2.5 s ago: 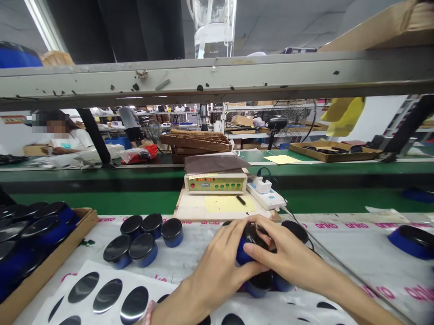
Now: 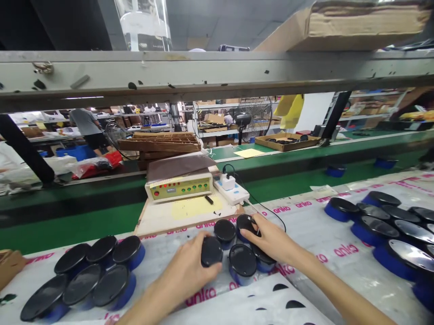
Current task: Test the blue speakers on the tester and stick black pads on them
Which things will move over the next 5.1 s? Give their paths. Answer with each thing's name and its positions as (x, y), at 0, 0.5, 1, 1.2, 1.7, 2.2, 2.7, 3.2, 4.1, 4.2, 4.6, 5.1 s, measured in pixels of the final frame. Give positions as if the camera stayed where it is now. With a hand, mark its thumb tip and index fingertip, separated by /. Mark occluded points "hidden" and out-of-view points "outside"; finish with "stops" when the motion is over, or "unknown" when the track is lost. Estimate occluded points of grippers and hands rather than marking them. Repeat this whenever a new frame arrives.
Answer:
blue speaker with black top: (212, 252) (219, 245) hidden hidden hidden hidden hidden (208, 237) (208, 228) (213, 234) (223, 241) (192, 225)
blue speaker with black top: (341, 209) (347, 208) (219, 238) (205, 230) (207, 230) (209, 230) (206, 242) (223, 280) (219, 280) stops
black charging cable: (255, 226) (320, 221) (246, 229) (233, 225) (233, 238) (242, 208) (236, 206) (241, 207) (228, 219) (228, 218) (236, 216) (197, 207)
left hand: (217, 267)/(215, 242) (218, 230)/(212, 211) (220, 234)/(229, 218) (204, 222)/(215, 213) (219, 242)/(208, 212) (212, 245)/(209, 237) (216, 264)/(210, 216) (218, 310)/(229, 264) (213, 244)/(211, 214) (209, 246)/(215, 213) (222, 253)/(222, 222) (158, 205)/(156, 196)
right hand: (244, 229)/(254, 232) (320, 200)/(325, 194) (234, 252)/(238, 235) (239, 235)/(240, 251) (237, 241)/(246, 259) (226, 232)/(224, 242) (223, 249)/(224, 256) (242, 206)/(258, 217) (216, 232)/(215, 222) (214, 227)/(221, 230) (221, 217)/(216, 215) (183, 219)/(189, 220)

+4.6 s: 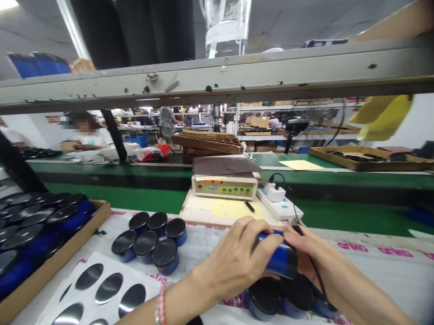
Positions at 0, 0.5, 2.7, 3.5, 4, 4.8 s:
blue speaker with black top: (271, 243) (271, 243) (189, 262) (186, 259) stops
blue speaker with black top: (278, 255) (239, 227) (194, 235) stops
blue speaker with black top: (325, 305) (325, 305) (325, 305) (325, 287) (327, 292) (327, 292)
blue speaker with black top: (264, 298) (264, 298) (264, 298) (265, 244) (271, 254) (271, 254)
blue speaker with black top: hidden hidden hidden (428, 219) (407, 213) (323, 265)
black charging cable: (300, 233) (250, 211) (388, 228) (329, 276) (325, 228) (326, 222)
left hand: (278, 268)/(281, 235) (214, 198)/(209, 189) (183, 279)/(200, 245) (273, 257)/(268, 229) outside/(325, 283) (271, 218)/(310, 236)
right hand: (281, 228)/(270, 225) (233, 217)/(239, 220) (347, 232)/(353, 234) (327, 308)/(336, 302) (387, 213)/(390, 211) (326, 268)/(319, 236)

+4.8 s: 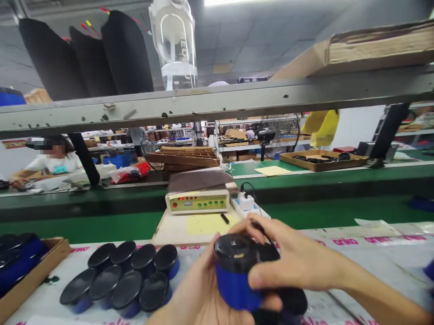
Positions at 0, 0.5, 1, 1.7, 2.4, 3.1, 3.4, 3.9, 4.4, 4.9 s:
blue speaker with black top: (266, 255) (266, 255) (266, 255) (266, 255) (266, 255) (261, 251) (259, 248) (257, 253) (245, 258) (232, 264)
blue speaker with black top: (241, 266) (241, 266) (241, 266) (241, 266) (241, 266) (240, 266) (239, 259) (236, 260) (231, 244) (223, 242)
blue speaker with black top: (237, 271) (181, 252) (196, 251) (202, 249) (217, 298) (232, 320) stops
black charging cable: (259, 227) hidden hidden (248, 228) (271, 244) (259, 223) (258, 222) (261, 226) (252, 229) (250, 219)
left hand: (219, 230)/(254, 242) (190, 244)/(210, 233) (220, 278)/(207, 231) (194, 268)/(234, 279) (214, 316)/(226, 257) (223, 283)/(244, 253) (245, 282)/(248, 243) (241, 280)/(243, 243) (249, 268)/(236, 215) (239, 264)/(236, 213)

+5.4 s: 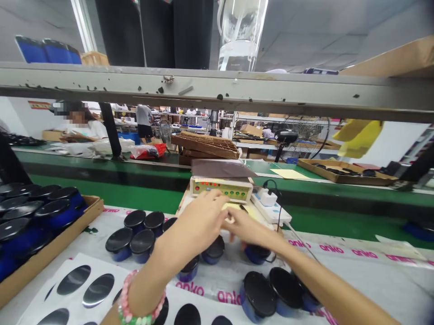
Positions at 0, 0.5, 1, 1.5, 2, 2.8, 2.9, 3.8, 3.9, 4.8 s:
blue speaker with black top: (287, 291) (284, 289) (282, 247) (283, 241) (289, 248) stops
blue speaker with black top: (257, 253) (261, 245) stops
blue speaker with black top: (259, 295) (259, 295) (259, 295) (259, 295) (282, 295) (279, 242) (275, 237) (217, 272) stops
black charging cable: (231, 218) (289, 277) (313, 245) (299, 233) (314, 257) (303, 233) (302, 229) (370, 247) (359, 260) (406, 306)
left hand: (224, 210)/(232, 204) (271, 264)/(269, 234) (290, 274)/(287, 217) (269, 284)/(262, 237) outside/(284, 275) (283, 268)/(286, 214) (280, 267)/(279, 208) (243, 298)/(244, 264) (264, 321)/(267, 269) unknown
right hand: (219, 219)/(226, 222) (298, 316)/(294, 297) (293, 256)/(284, 222) (278, 239)/(281, 231) (298, 265)/(311, 265) (282, 231)/(277, 224) (279, 227)/(274, 219) (343, 252)/(367, 260) (337, 266)/(357, 273) outside

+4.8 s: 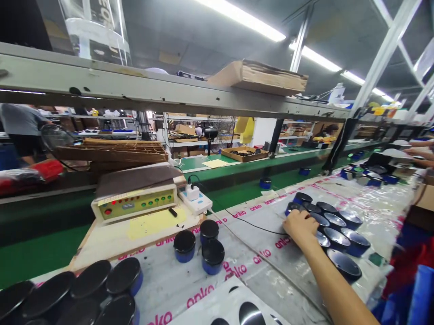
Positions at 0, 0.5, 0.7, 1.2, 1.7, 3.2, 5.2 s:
blue speaker with black top: (294, 211) (241, 209) (188, 254) (146, 255) (137, 255) (181, 275) outside
black charging cable: (271, 231) (260, 202) (218, 230) (166, 249) (172, 254) (221, 200) hidden
right hand: (285, 213)/(289, 210) (242, 211)/(246, 197) (193, 271)/(189, 224) (161, 254)/(176, 279) (165, 258)/(176, 275) (208, 214)/(220, 216) unknown

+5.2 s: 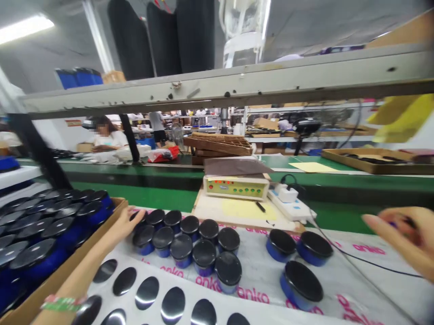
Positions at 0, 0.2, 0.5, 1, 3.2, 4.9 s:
blue speaker with black top: (302, 284) (304, 287) (325, 287) (352, 300) hidden hidden
blue speaker with black top: (280, 245) (280, 245) (284, 248) (301, 262) (307, 244) (307, 244)
blue speaker with black top: hidden hidden hidden hidden (281, 241) (223, 192)
black charging cable: hidden (321, 275) (337, 275) (367, 293) hidden (313, 234)
left hand: (149, 207)/(144, 207) (211, 225)/(212, 216) (286, 272)/(300, 235) (316, 296)/(315, 238) (300, 268)/(271, 211) (250, 202)/(230, 182)

